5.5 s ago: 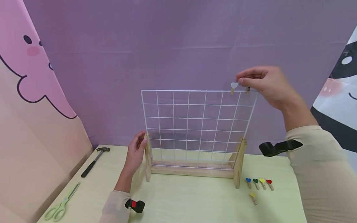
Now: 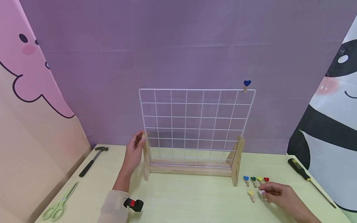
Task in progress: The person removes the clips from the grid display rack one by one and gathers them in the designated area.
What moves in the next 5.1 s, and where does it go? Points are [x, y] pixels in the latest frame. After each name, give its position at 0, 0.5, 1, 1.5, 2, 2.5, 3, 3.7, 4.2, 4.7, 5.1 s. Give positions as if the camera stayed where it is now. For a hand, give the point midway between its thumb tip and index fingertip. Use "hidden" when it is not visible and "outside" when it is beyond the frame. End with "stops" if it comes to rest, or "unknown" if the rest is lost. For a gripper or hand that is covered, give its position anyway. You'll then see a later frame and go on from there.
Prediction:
right hand: [263, 188] [262, 188] [261, 188] [260, 188] [263, 187] [272, 167] [277, 134] [276, 104] [269, 91] [259, 84] [250, 84]

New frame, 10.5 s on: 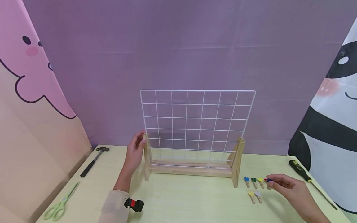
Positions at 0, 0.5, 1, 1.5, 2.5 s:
dark blue heart clip: [269, 183] [270, 192] [268, 195] stops
right hand: [270, 177] [270, 186] [269, 189] stops

